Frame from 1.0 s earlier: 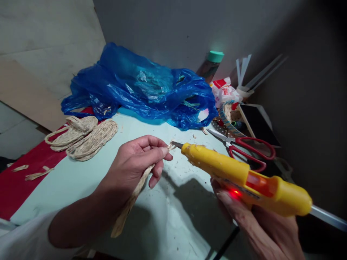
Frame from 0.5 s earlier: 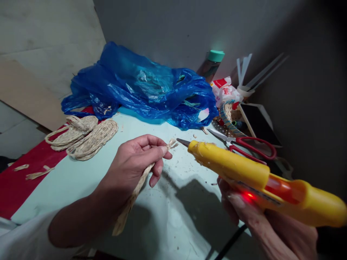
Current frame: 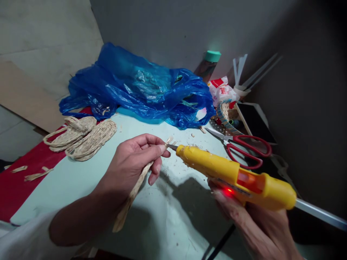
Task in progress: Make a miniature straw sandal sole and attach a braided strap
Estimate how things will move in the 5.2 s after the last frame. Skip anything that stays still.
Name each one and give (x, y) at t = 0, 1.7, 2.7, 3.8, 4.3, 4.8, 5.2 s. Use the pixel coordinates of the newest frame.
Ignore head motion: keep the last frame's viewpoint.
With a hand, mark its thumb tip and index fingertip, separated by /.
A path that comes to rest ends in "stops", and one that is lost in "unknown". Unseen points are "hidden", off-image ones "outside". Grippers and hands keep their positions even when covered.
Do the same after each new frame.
yellow hot glue gun: (234, 178) (229, 173) stops
braided straw strap: (138, 185) (142, 231) (226, 136) (201, 150) (186, 154) (183, 151) (186, 147)
woven straw sandal sole: (93, 140) (93, 140) (95, 134) (150, 169) (172, 186) (174, 190) (176, 191)
left hand: (168, 146)/(165, 149) (163, 183)/(159, 174) (89, 140)/(87, 139) (145, 168)/(152, 150) (162, 179)/(174, 165) (167, 181)/(176, 165) (175, 180)/(173, 178)
right hand: (217, 198)/(212, 176) (185, 238)/(152, 213) (210, 156)/(209, 149) (194, 158)/(197, 161) (179, 162)/(184, 166) (176, 161)/(182, 165) (176, 164)/(181, 168)

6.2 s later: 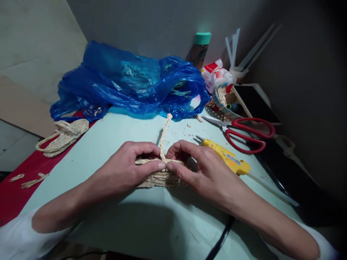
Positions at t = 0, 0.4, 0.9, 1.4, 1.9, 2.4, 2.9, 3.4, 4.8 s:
braided straw strap: (164, 139) (165, 139) (165, 140) (166, 137) (166, 135) (168, 138) (188, 159) (175, 183) (157, 122)
woven straw sandal sole: (163, 175) (164, 174) (164, 176) (162, 176) (156, 178) (167, 177) (161, 175) (164, 149) (167, 164)
left hand: (166, 162)/(163, 169) (168, 163)/(165, 168) (165, 166)/(165, 169) (165, 164)/(166, 168) (165, 161)/(164, 166) (168, 163)/(166, 169) (168, 157)/(167, 160) (156, 146)/(160, 146) (172, 160)/(172, 154)
right hand: (171, 162)/(171, 164) (172, 164)/(171, 163) (172, 163)/(172, 166) (174, 165)/(174, 163) (174, 165)/(167, 169) (186, 138)/(181, 151) (180, 164)/(169, 166) (180, 171)/(159, 163) (173, 160)/(168, 145)

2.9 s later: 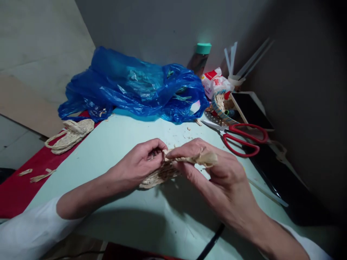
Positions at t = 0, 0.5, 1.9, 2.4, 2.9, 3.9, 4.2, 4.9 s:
braided straw strap: (187, 158) (174, 179) (160, 124) (156, 124) (173, 119) (186, 109) (177, 116) (188, 155)
woven straw sandal sole: (162, 173) (165, 149) (168, 163) (164, 161) (170, 156) (176, 156) (172, 158) (166, 146)
left hand: (169, 157)/(167, 160) (158, 146)/(161, 147) (172, 159)/(173, 154) (165, 156)/(166, 154) (158, 139)/(156, 118) (158, 151)/(170, 135) (165, 165)/(173, 141) (164, 144)/(165, 127)
right hand: (180, 162)/(170, 163) (180, 169)/(161, 161) (174, 159)/(169, 146) (172, 165)/(166, 143) (187, 154)/(179, 137) (198, 150)/(188, 135) (191, 149)/(181, 136) (192, 157)/(174, 157)

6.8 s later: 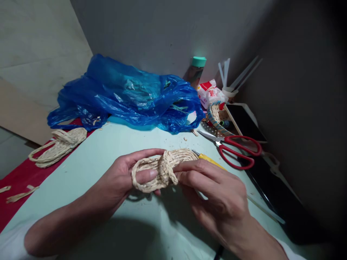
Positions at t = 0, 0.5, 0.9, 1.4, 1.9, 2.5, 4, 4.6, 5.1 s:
braided straw strap: (170, 170) (170, 163) (169, 159) (171, 152) (178, 158) (158, 182) (160, 168) (162, 170) (161, 172)
woven straw sandal sole: (163, 169) (160, 163) (161, 162) (164, 158) (174, 175) (159, 189) (156, 185) (158, 182) (160, 181)
left hand: (161, 170)/(166, 152) (157, 162)/(163, 148) (159, 161)/(162, 146) (161, 167)/(160, 139) (154, 184)/(171, 153) (176, 183)/(172, 166) (171, 173)/(170, 158) (170, 175)/(170, 158) (175, 175)/(173, 161)
right hand: (188, 182)/(175, 190) (180, 175)/(176, 182) (180, 170)/(172, 170) (184, 160)/(179, 157) (193, 166)/(187, 166) (177, 184)/(170, 175) (173, 174)/(178, 180) (174, 178)/(181, 181) (176, 176)/(179, 180)

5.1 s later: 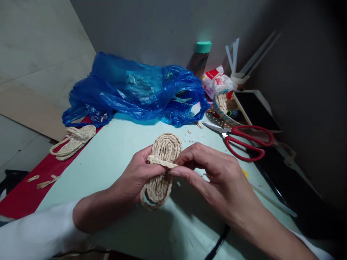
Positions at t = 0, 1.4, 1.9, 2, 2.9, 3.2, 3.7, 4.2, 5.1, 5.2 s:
braided straw strap: (162, 162) (161, 158) (148, 146) (148, 146) (153, 158) (150, 163) (154, 158) (154, 157) (160, 153) (159, 154)
woven straw sandal sole: (161, 171) (161, 168) (148, 159) (149, 158) (156, 165) (153, 164) (153, 162) (153, 164) (157, 166) (156, 166)
left hand: (176, 165)/(175, 153) (175, 161)/(175, 153) (161, 149)/(156, 141) (161, 149)/(159, 139) (169, 154)/(167, 145) (169, 151)/(164, 146) (169, 154)/(166, 142) (170, 155)/(166, 143) (172, 158)/(169, 147) (172, 158)/(169, 148)
right hand: (176, 166)/(179, 170) (176, 158)/(181, 166) (190, 149)/(196, 165) (188, 150)/(196, 171) (194, 149)/(194, 151) (189, 151)/(196, 157) (192, 148)/(195, 153) (188, 150)/(191, 156) (171, 158)/(170, 158) (170, 158)/(170, 159)

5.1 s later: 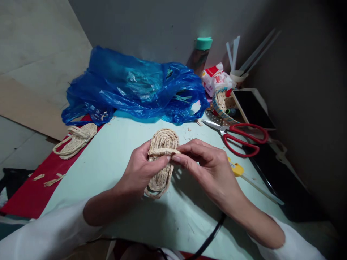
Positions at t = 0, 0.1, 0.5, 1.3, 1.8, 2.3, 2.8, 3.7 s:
braided straw strap: (164, 152) (163, 152) (163, 149) (163, 155) (166, 159) (172, 159) (173, 164) (168, 169)
woven straw sandal sole: (161, 163) (160, 163) (161, 162) (165, 164) (166, 163) (175, 168) (177, 172) (175, 175)
left hand: (175, 155)/(172, 145) (175, 156)/(172, 146) (172, 153)/(170, 144) (174, 154)/(170, 138) (179, 161)/(165, 135) (168, 155)/(169, 142) (176, 157)/(169, 143) (176, 159)/(173, 155)
right hand: (174, 156)/(174, 156) (174, 156)/(173, 157) (184, 148)/(180, 146) (185, 153)/(182, 154) (186, 156)/(181, 157) (186, 153)/(182, 155) (184, 155)/(179, 156) (189, 158)/(183, 151)

